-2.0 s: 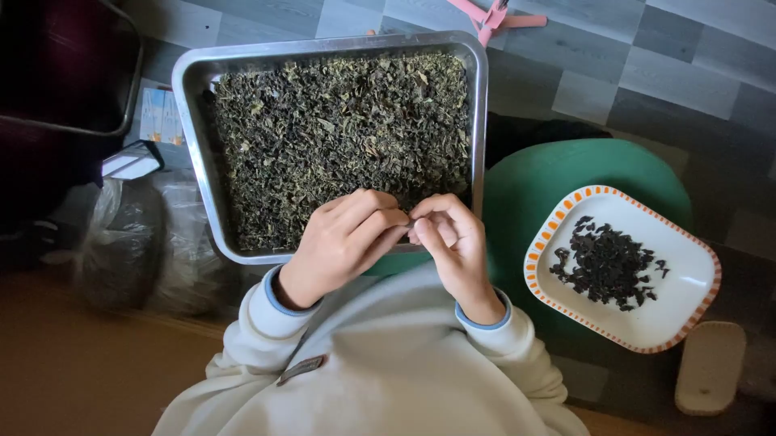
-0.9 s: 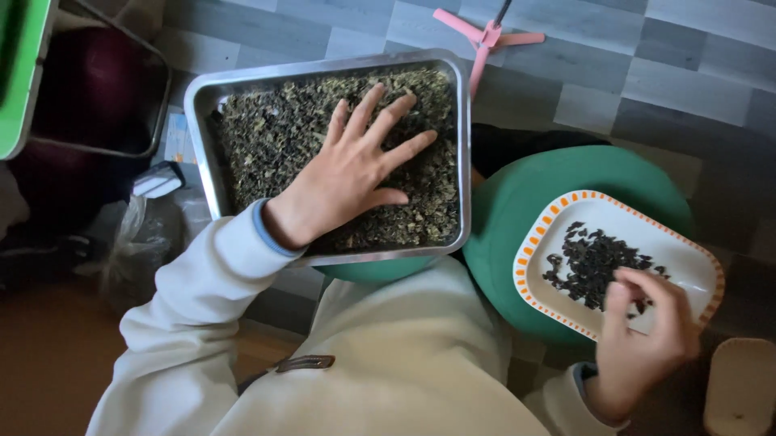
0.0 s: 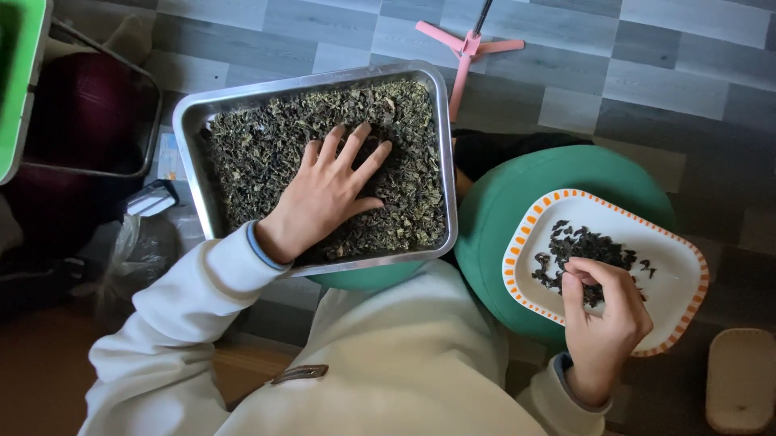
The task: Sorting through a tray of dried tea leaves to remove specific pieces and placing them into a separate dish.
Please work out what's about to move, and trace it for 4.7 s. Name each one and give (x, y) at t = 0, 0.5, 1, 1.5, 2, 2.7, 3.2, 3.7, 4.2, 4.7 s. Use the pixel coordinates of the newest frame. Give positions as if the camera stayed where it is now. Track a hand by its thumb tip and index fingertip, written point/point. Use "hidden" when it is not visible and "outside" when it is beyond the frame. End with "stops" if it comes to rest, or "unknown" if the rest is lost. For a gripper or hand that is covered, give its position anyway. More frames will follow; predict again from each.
left hand: (384, 205)/(389, 142) (368, 191)/(370, 146) (340, 154)/(348, 128) (340, 150)/(346, 127) (326, 131)/(333, 109) (301, 171)/(297, 164) (292, 204)/(265, 193) (287, 187)/(289, 180) (279, 189)/(283, 183) (331, 203)/(333, 198)
right hand: (574, 266)/(574, 263) (576, 264)/(574, 263) (563, 264)/(561, 262) (557, 260)/(555, 259) (557, 261)/(554, 262) (550, 261)/(547, 259) (538, 261)/(536, 260) (519, 257)/(519, 257) (495, 259)/(499, 255) (364, 265)/(358, 240)

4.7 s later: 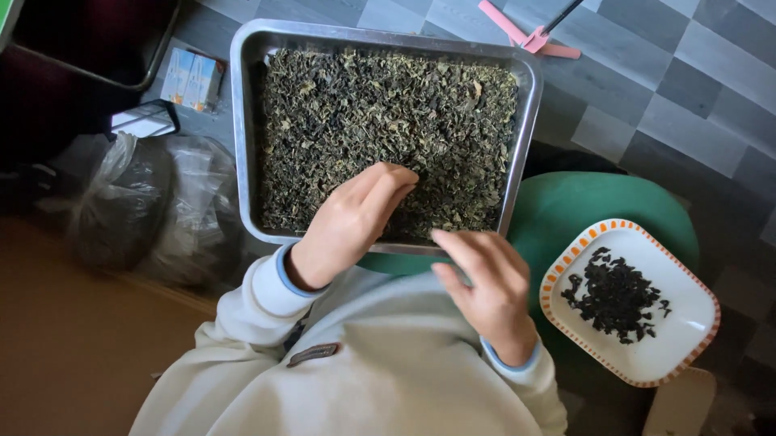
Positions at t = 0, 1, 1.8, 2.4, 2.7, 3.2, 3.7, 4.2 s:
left hand: (412, 184)/(417, 180) (441, 241)/(445, 237) (319, 145)/(316, 122) (293, 137)/(355, 104) (331, 117)/(361, 99) (319, 230)/(327, 153) (328, 219)/(341, 143) (325, 192)/(348, 137)
right hand: (436, 259)/(434, 231) (453, 234)/(450, 218) (663, 308)/(661, 296) (622, 288)/(617, 283) (619, 288)/(612, 283) (612, 285)/(606, 278) (608, 281)/(600, 276) (608, 280)/(601, 277)

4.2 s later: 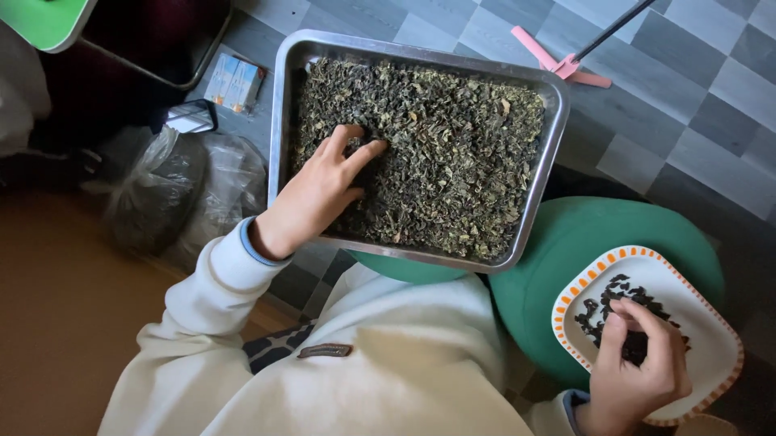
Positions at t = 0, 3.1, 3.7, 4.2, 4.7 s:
left hand: (353, 193)/(381, 141) (422, 187)/(433, 180) (412, 180)/(429, 169) (407, 174)/(414, 177) (410, 183)/(412, 185)

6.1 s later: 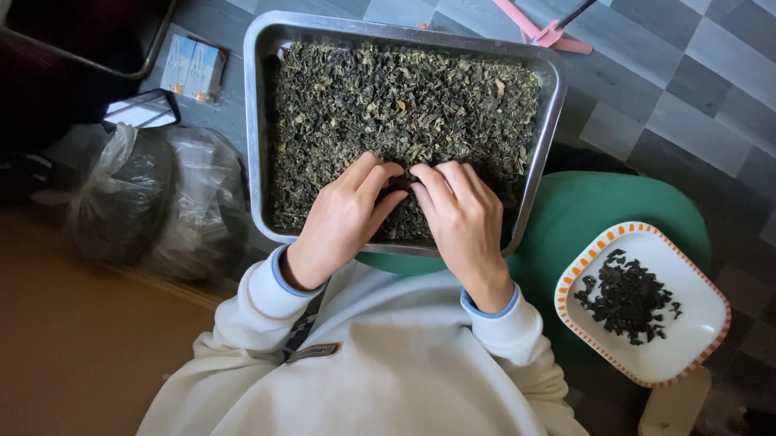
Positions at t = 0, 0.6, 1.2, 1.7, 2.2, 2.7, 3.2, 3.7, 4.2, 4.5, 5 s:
small dark tea leaf piece: hidden hidden hidden hidden hidden (449, 174) (471, 203) hidden hidden hidden hidden
left hand: (404, 189)/(399, 173) (403, 183)/(404, 174) (401, 173)/(404, 171) (392, 144)/(405, 133) (403, 145)/(413, 144) (443, 173)/(450, 171) (456, 201)/(466, 191) (423, 194)/(429, 178) (383, 153)/(379, 124) (432, 172)/(436, 77) (417, 182)/(454, 113)
right hand: (414, 181)/(413, 171) (420, 187)/(422, 180) (438, 204)/(442, 202) (452, 219)/(457, 218) (457, 224)/(462, 223) (496, 224)/(481, 214) (493, 181)/(454, 171) (553, 216)/(528, 235) (739, 343)/(679, 343) (715, 335)/(663, 312) (680, 322)/(655, 304)

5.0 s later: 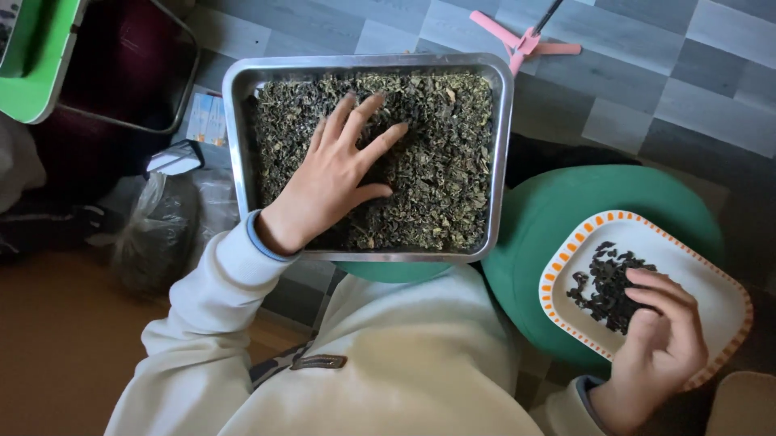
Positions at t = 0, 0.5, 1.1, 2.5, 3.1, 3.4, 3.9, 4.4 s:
left hand: (387, 191)/(405, 123) (367, 184)/(398, 131) (375, 142)/(393, 120) (359, 174)/(355, 161) (363, 171)/(364, 160) (372, 178)/(379, 161) (360, 170)/(371, 153) (352, 168)/(353, 136)
right hand: (651, 305)/(632, 291) (644, 304)/(627, 291) (627, 303)/(614, 290) (593, 298)/(584, 283) (553, 302)/(521, 284) (461, 239)/(427, 214) (465, 228)/(430, 208) (474, 226)/(432, 209)

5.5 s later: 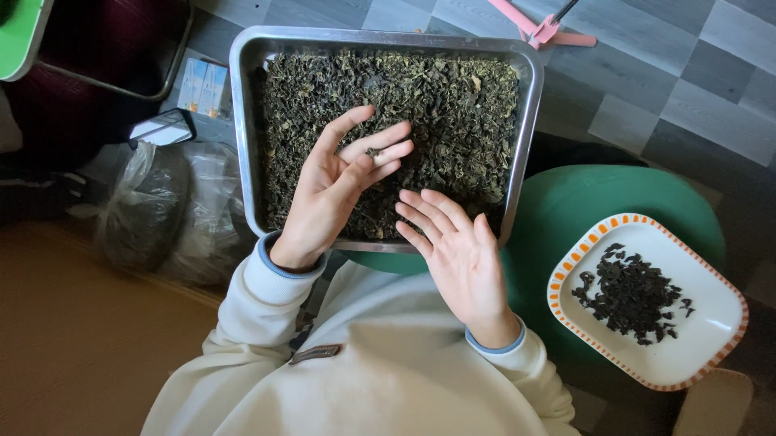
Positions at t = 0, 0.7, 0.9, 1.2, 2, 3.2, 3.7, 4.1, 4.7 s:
small dried tea leaf piece: (372, 153) (423, 205) (437, 219) (448, 232) hidden hidden hidden hidden hidden
left hand: (367, 158)/(372, 108) (427, 210)/(442, 184) (437, 221)/(454, 205) (438, 221)/(451, 195) (357, 171)/(343, 144) (373, 150)/(382, 142) (429, 199)/(433, 186) (424, 199)/(428, 187) (425, 209)/(427, 201)
right hand: (482, 213)/(423, 189) (467, 217)/(428, 194) (473, 218)/(434, 200) (476, 217)/(437, 200) (774, 368)/(742, 364) (510, 255)/(471, 209) (484, 194)/(437, 154) (445, 200)/(433, 166) (435, 199)/(434, 191)

